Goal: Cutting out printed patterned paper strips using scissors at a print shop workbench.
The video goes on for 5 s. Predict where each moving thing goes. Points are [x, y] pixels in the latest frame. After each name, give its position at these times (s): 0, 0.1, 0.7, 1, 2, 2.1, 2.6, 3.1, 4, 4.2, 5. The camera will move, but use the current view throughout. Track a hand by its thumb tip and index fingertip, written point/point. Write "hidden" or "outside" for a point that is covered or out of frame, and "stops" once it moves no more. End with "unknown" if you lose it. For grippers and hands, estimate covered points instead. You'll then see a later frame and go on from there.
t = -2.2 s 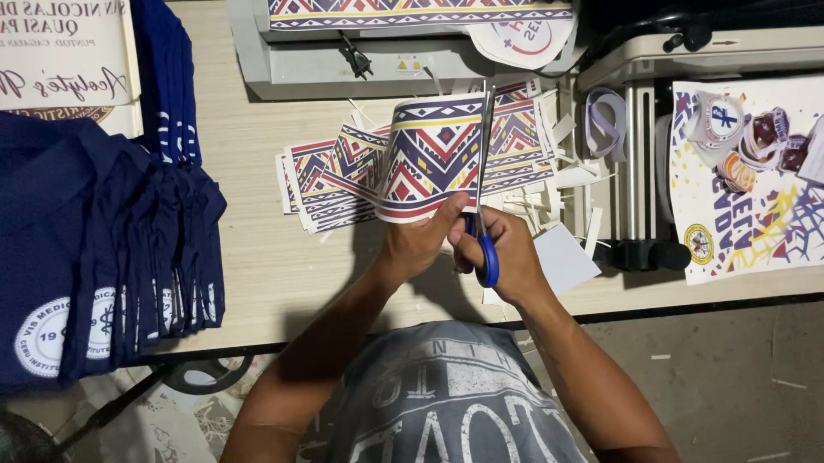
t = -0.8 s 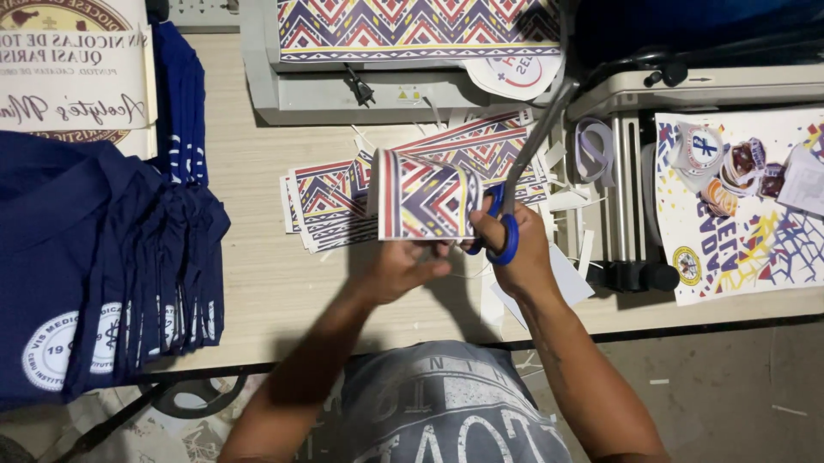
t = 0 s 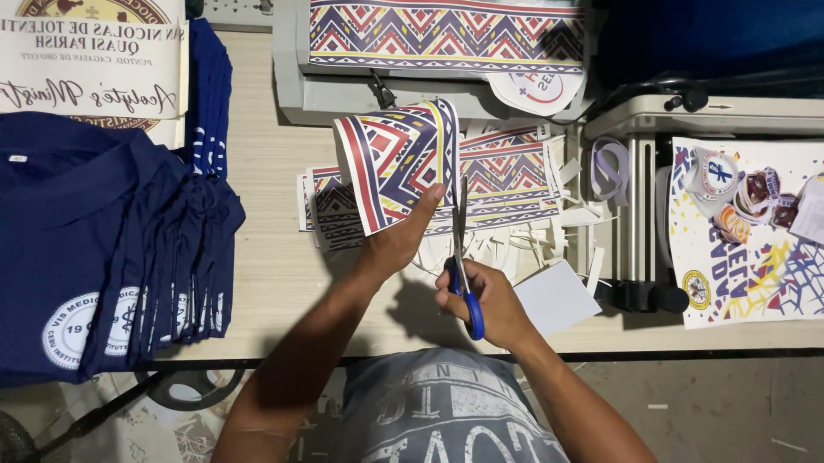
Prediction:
blue-handled scissors: [460, 261] [460, 259] [462, 256] [461, 253] [468, 245] [468, 245] [468, 245] [476, 235] [474, 241] [478, 255] [486, 285]
zigzag patterned paper strip: [399, 157] [400, 158] [401, 158] [400, 159] [416, 170] [416, 170] [416, 176] [422, 183] [424, 189] [428, 180] [430, 197]
left hand: [439, 198]/[437, 185] [441, 198]/[440, 187] [442, 198]/[441, 184] [442, 195]/[441, 183] [449, 216]/[450, 203] [449, 216]/[449, 206] [450, 223]/[451, 211] [455, 240]/[456, 231] [381, 163]/[412, 166] [420, 185]/[404, 146] [422, 211]/[408, 168]
right hand: [438, 297]/[441, 289] [438, 295]/[442, 288] [439, 293]/[444, 289] [442, 290]/[446, 293] [446, 282]/[450, 286] [446, 280]/[449, 288] [446, 280]/[451, 287] [451, 271]/[455, 279] [455, 275]/[457, 279] [453, 277]/[453, 276] [454, 292]/[450, 268]

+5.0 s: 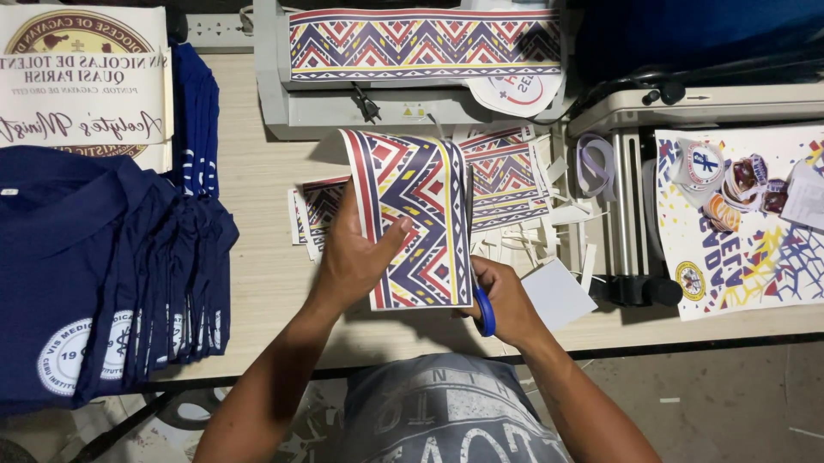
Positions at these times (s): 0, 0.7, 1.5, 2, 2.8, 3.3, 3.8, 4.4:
zigzag patterned paper strip: [415, 206] [415, 211] [420, 214] [420, 216] [420, 201] [416, 208] [412, 208] [422, 222]
left hand: [408, 220]/[392, 178] [406, 230]/[394, 189] [416, 243]/[403, 199] [390, 246]/[399, 218] [408, 208]/[393, 162] [399, 218]/[384, 173] [398, 217]/[381, 167] [410, 231]/[398, 188]
right hand: [446, 298]/[441, 274] [445, 297]/[443, 280] [445, 286]/[442, 267] [451, 277]/[444, 267] [445, 292]/[441, 276] [444, 294]/[439, 269] [444, 291]/[440, 272] [453, 293]/[443, 264]

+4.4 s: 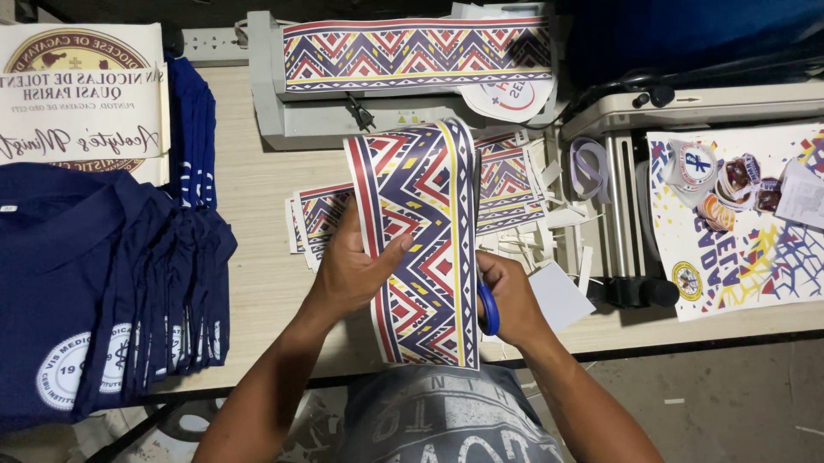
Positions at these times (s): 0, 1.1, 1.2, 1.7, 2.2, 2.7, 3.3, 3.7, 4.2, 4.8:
blue-handled scissors: [483, 286] [477, 291] [480, 297] [484, 302] [483, 299] [485, 286] [478, 285] [486, 308] stops
zigzag patterned paper strip: [420, 229] [409, 219] [414, 214] [414, 213] [413, 213] [419, 202] [414, 208] [414, 188] [408, 189] [407, 189]
left hand: [408, 238]/[396, 196] [403, 200]/[386, 154] [405, 210]/[385, 164] [402, 227]/[385, 180] [402, 227]/[387, 180] [409, 238]/[397, 193] [377, 153]/[408, 149] [407, 206]/[398, 169] [404, 216]/[396, 182] [404, 215]/[398, 182]
right hand: [453, 299]/[443, 270] [444, 303]/[441, 280] [444, 301]/[440, 278] [442, 304]/[438, 277] [444, 301]/[440, 278] [449, 294]/[445, 268] [447, 289]/[445, 276] [442, 309]/[440, 279] stops

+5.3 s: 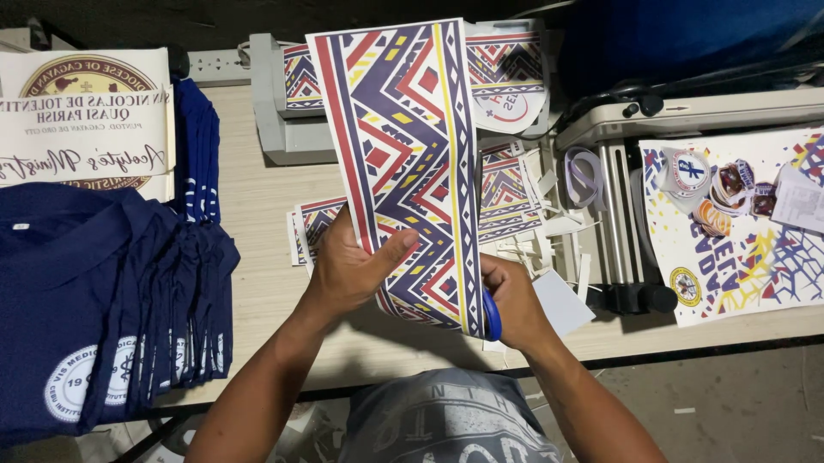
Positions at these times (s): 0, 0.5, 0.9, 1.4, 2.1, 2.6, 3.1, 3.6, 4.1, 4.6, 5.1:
blue-handled scissors: [488, 302] [488, 301] [493, 291] [494, 291] [498, 280] [502, 271] [503, 267] [506, 261] [507, 219] [563, 179] [526, 229]
zigzag patterned paper strip: [413, 199] [415, 200] [426, 203] [429, 205] [437, 210] [443, 218] [445, 220] [450, 227] [440, 227] [421, 263] [395, 231]
left hand: [413, 235]/[409, 204] [415, 238]/[412, 211] [423, 248]/[420, 221] [425, 250]/[425, 224] [432, 258]/[431, 230] [438, 272]/[436, 244] [439, 272]/[441, 242] [443, 279]/[445, 250] [435, 273]/[434, 241] [399, 254]/[412, 236] [445, 307]/[445, 297]
right hand: [443, 301]/[439, 273] [445, 299]/[443, 274] [449, 293]/[447, 262] [456, 277]/[451, 263] [459, 267]/[452, 249] [463, 262]/[460, 242] [465, 260]/[460, 244] [466, 260]/[463, 238] [473, 252]/[469, 239] [527, 232]/[530, 218] [489, 247]/[487, 241]

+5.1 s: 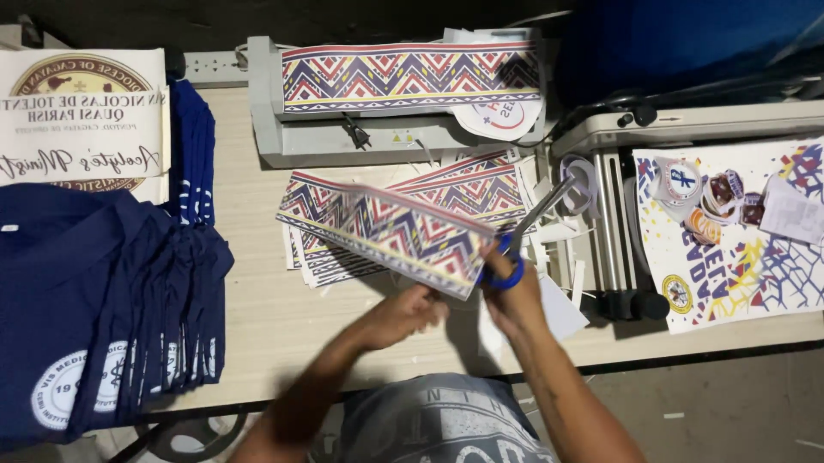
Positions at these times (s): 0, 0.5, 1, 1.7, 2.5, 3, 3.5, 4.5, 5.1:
blue-handled scissors: [521, 231] [492, 241] [491, 234] [441, 288] [445, 284] [447, 283] [447, 279] [451, 274] [456, 272]
zigzag patterned paper strip: [390, 231] [403, 251] [407, 248] [371, 190] [379, 193] [381, 193] [383, 193] [396, 210] [401, 220]
left hand: [439, 309]/[440, 298] [391, 255]/[393, 238] [431, 294]/[434, 262] [405, 222]/[404, 209] [413, 226]/[414, 216] [414, 228]/[414, 216] [416, 229]/[417, 219] [426, 254]/[427, 240] [431, 269]/[433, 258]
right hand: [485, 249]/[482, 243] [468, 280]/[466, 269] [453, 268]/[456, 259] [423, 330]/[428, 322] [427, 324]/[431, 318] [435, 324]/[436, 325] [434, 322]/[435, 325] [432, 313]/[436, 319] [437, 304]/[439, 313]

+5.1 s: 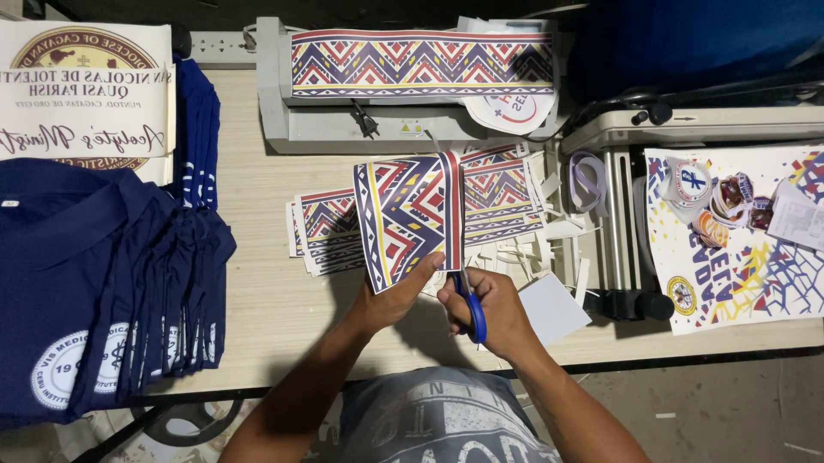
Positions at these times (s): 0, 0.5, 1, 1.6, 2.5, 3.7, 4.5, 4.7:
blue-handled scissors: [462, 264] [465, 277] [469, 287] [477, 304] [482, 304] [484, 315] stops
zigzag patterned paper strip: [408, 210] [411, 209] [415, 205] [414, 216] [424, 232] [421, 220] [420, 230] [421, 237]
left hand: [437, 259]/[439, 248] [318, 175]/[377, 180] [402, 224]/[405, 166] [401, 245]/[402, 185] [411, 264]/[412, 205] [400, 238]/[407, 175] stops
right hand: [442, 294]/[444, 303] [443, 291]/[445, 299] [444, 299]/[444, 299] [444, 299]/[440, 292] [445, 294]/[440, 275] [447, 301]/[440, 279] stops

